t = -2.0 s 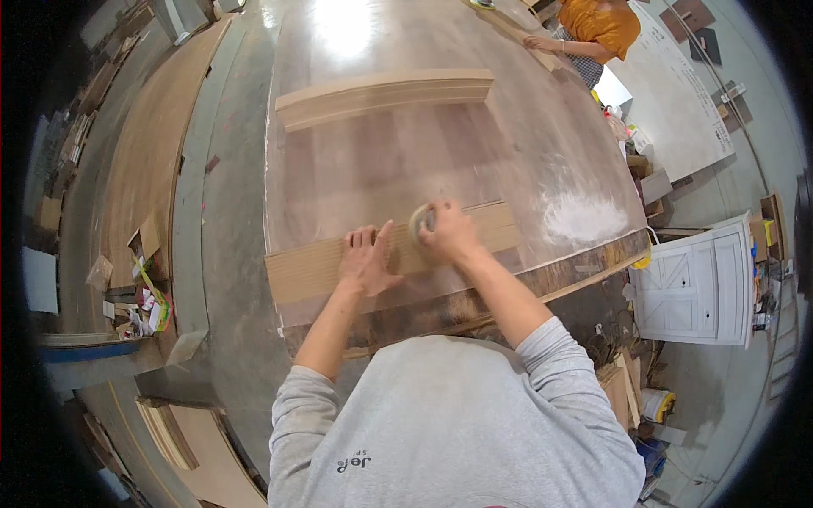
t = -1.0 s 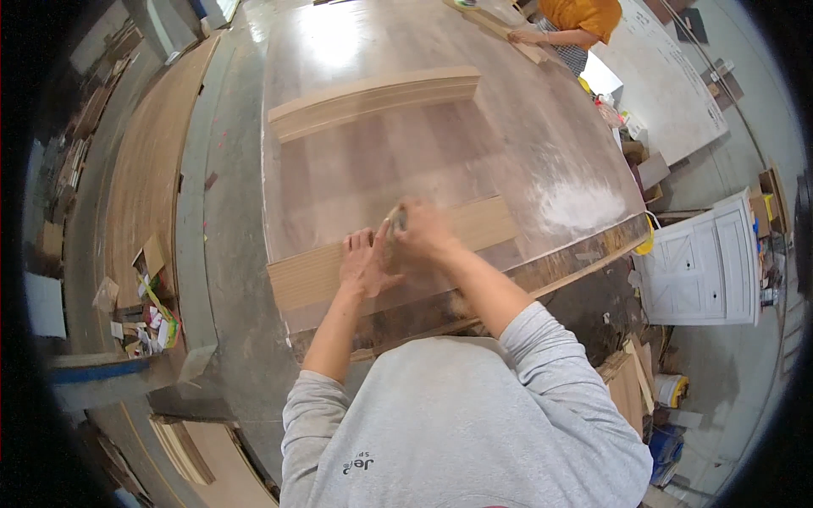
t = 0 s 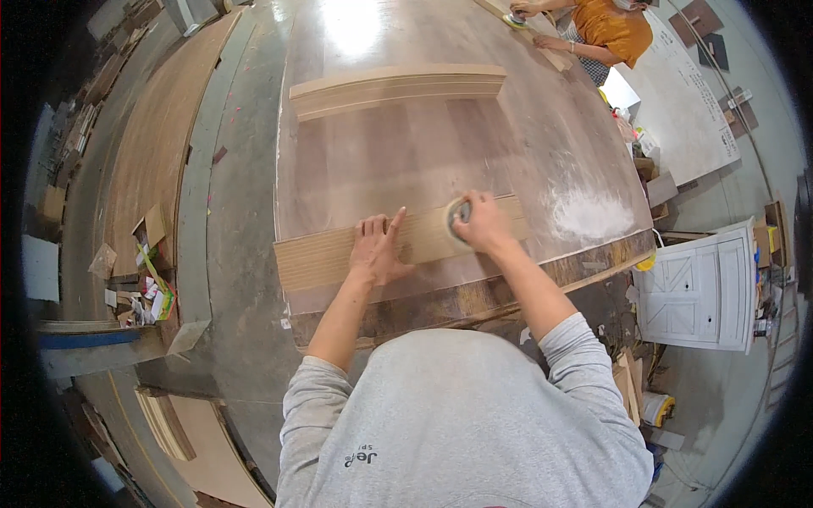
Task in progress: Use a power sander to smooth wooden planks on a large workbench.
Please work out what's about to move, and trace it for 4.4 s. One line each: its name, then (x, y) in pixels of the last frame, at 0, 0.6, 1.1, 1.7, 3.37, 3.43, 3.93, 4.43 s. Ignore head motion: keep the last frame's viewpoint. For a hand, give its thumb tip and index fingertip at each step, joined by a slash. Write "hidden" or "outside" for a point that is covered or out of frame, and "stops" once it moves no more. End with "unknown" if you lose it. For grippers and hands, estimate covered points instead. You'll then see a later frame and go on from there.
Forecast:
orange and black orbital sander: (461, 217) (472, 199) (570, 222) (573, 199) (573, 199) (573, 199) (569, 196) (407, 224)
left hand: (411, 266)/(399, 207) (405, 267)/(394, 208) (401, 269)/(388, 215) (402, 272)/(390, 214) (491, 246)/(479, 204) (495, 245)/(479, 200) (502, 242)/(492, 196) (521, 232)/(499, 195)
right hand: (454, 215)/(463, 196) (469, 198)/(479, 178) (566, 218)/(579, 206) (489, 252)/(475, 200) (510, 229)/(497, 186) (527, 204)/(527, 167) (565, 181)/(575, 169) (426, 211)/(414, 195)

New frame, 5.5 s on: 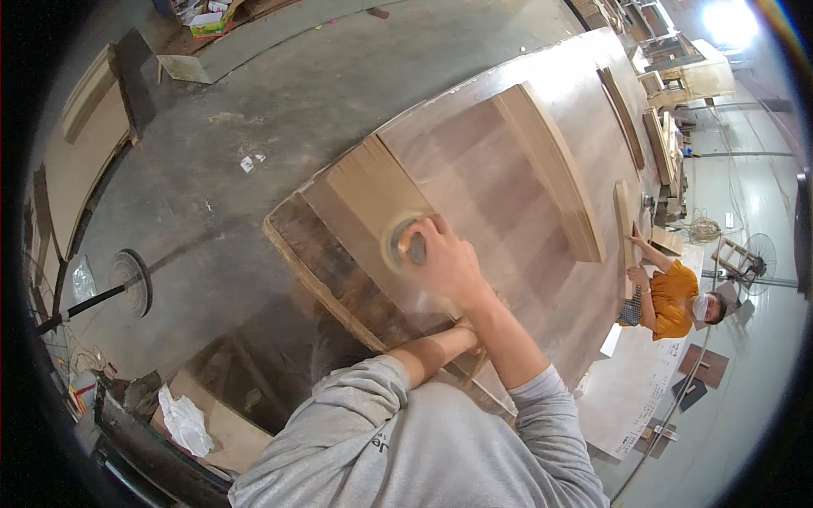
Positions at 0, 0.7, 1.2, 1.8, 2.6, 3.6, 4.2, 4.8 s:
orange and black orbital sander: (410, 246) (432, 262) (430, 238) (419, 238) (347, 163) (420, 205) (384, 223) (357, 166)
bundle of thin wooden planks: (417, 251) (425, 251) (417, 251) (434, 249) (424, 248) hidden hidden hidden
left hand: (500, 325)/(501, 320) (503, 321)/(508, 318) (497, 320)/(502, 315) (499, 314)/(511, 311) (502, 309)/(515, 305) unknown
right hand: (414, 259)/(422, 235) (435, 273)/(443, 252) (429, 245)/(438, 228) (420, 242)/(428, 223) (360, 172)/(371, 152) (419, 207)/(432, 190) (383, 224)/(395, 206) (363, 170)/(376, 145)

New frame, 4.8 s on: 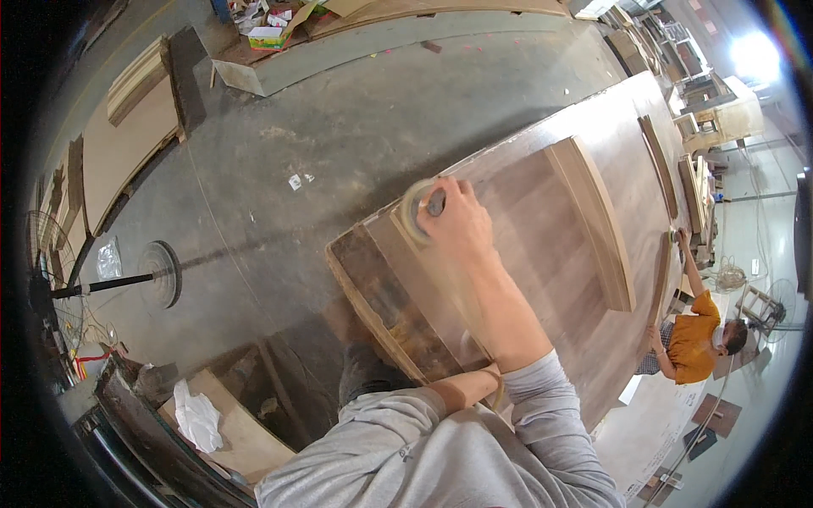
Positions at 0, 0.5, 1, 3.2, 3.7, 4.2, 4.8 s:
orange and black orbital sander: (426, 208) (444, 192) (479, 248) (437, 258) (421, 197) (481, 295) (430, 180)
bundle of thin wooden planks: hidden hidden (463, 282) (451, 279) (452, 279) (445, 279) (440, 270)
right hand: (424, 210)/(437, 188) (446, 186)/(458, 170) (474, 248)/(488, 233) (433, 257)/(441, 237) (413, 200)/(427, 179) (474, 297)/(486, 281) (422, 180)/(435, 158)

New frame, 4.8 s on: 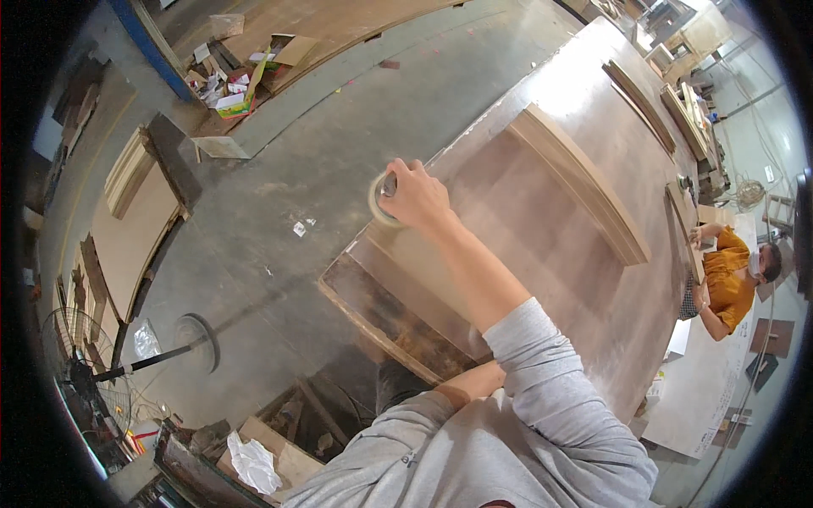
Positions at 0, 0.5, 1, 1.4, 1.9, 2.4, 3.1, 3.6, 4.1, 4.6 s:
orange and black orbital sander: (386, 196) (407, 207) (386, 225) (374, 229) (569, 290) (586, 385) (593, 393) stops
bundle of thin wooden planks: (442, 274) (446, 270) (443, 271) (444, 276) (457, 280) (464, 287) (462, 280) (464, 286) (466, 284) (549, 285)
left hand: (549, 348)/(556, 333) (548, 348)/(554, 333) (554, 347)/(561, 329) (553, 350)/(560, 329) (530, 363)/(555, 333) (515, 361)/(543, 322) (516, 361)/(547, 319) (402, 274)/(431, 217) (460, 318)/(508, 283) (544, 329)/(556, 249)
right hand: (384, 197)/(392, 173) (404, 209)/(412, 187) (392, 223)/(397, 197) (376, 228)/(382, 203) (566, 296)/(581, 281) (588, 377)/(601, 375) (523, 363)/(555, 325) (526, 367)/(557, 327) (524, 364)/(558, 329) (492, 320)/(514, 286)

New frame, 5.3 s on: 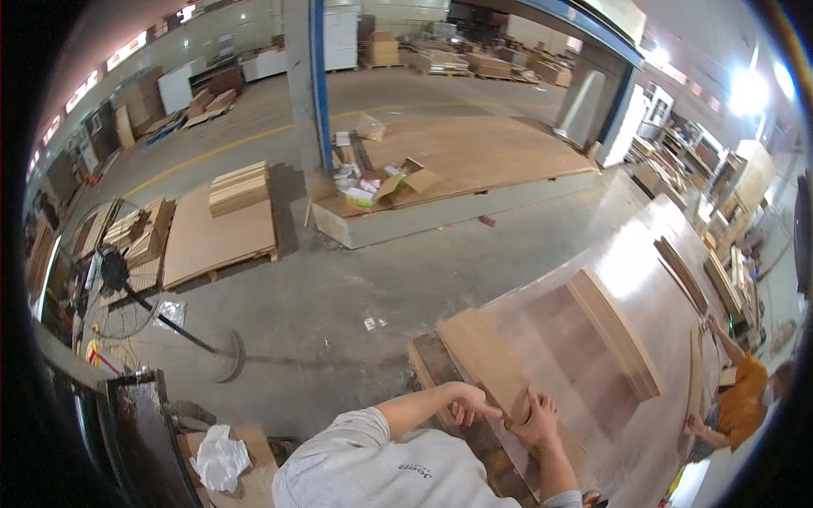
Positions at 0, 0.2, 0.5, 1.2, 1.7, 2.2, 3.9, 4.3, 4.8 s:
orange and black orbital sander: (592, 500) (592, 500) (592, 500) (592, 500) (592, 500) (592, 500) (591, 498) (591, 494) (572, 485)
bundle of thin wooden planks: (489, 364) (484, 364) (487, 366) (520, 409) (519, 407) (524, 397) (504, 402) stops
left hand: (496, 413)/(486, 412) (511, 404)/(512, 387) (497, 395)/(501, 377) (478, 395)/(513, 369) (473, 388)/(511, 361) (474, 375)/(513, 351) (478, 413)/(516, 383) (485, 416)/(520, 385) (488, 421)/(524, 391)
right hand: (509, 425)/(534, 384) (507, 424)/(533, 387) (501, 425)/(530, 389) (496, 414)/(523, 380) (508, 417)/(528, 412) (513, 404)/(545, 392) (587, 481)/(600, 486) (591, 483)/(598, 491) (570, 477)/(577, 481)

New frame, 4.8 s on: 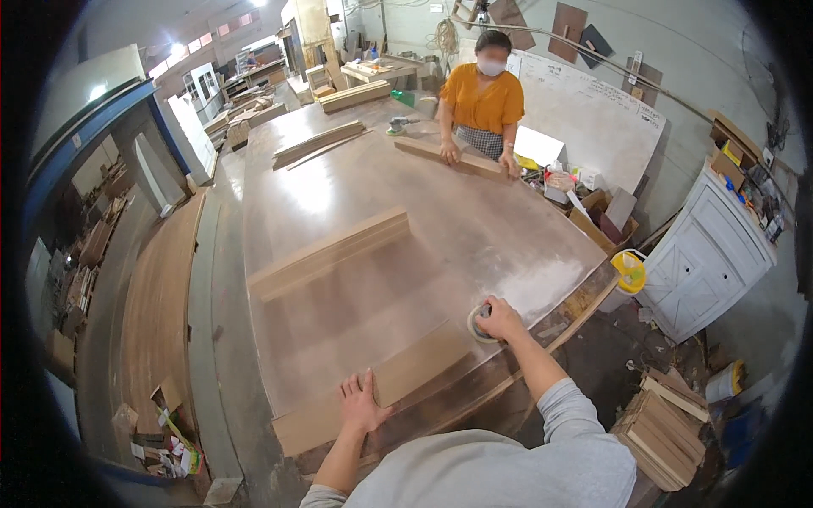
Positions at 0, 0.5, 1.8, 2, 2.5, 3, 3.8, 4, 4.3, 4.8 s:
orange and black orbital sander: (484, 320) (483, 320) (475, 314) (456, 324) (438, 329) (448, 323) (417, 357) (463, 334) (454, 342) (461, 325)
right hand: (477, 315)/(486, 303) (484, 309)/(496, 296) (473, 307)/(485, 295) (456, 316)/(465, 302) (438, 328)/(447, 312) (445, 318)/(458, 302) (427, 358)/(433, 337) (463, 331)/(473, 314) (460, 336)/(470, 320) (463, 317)/(474, 301)

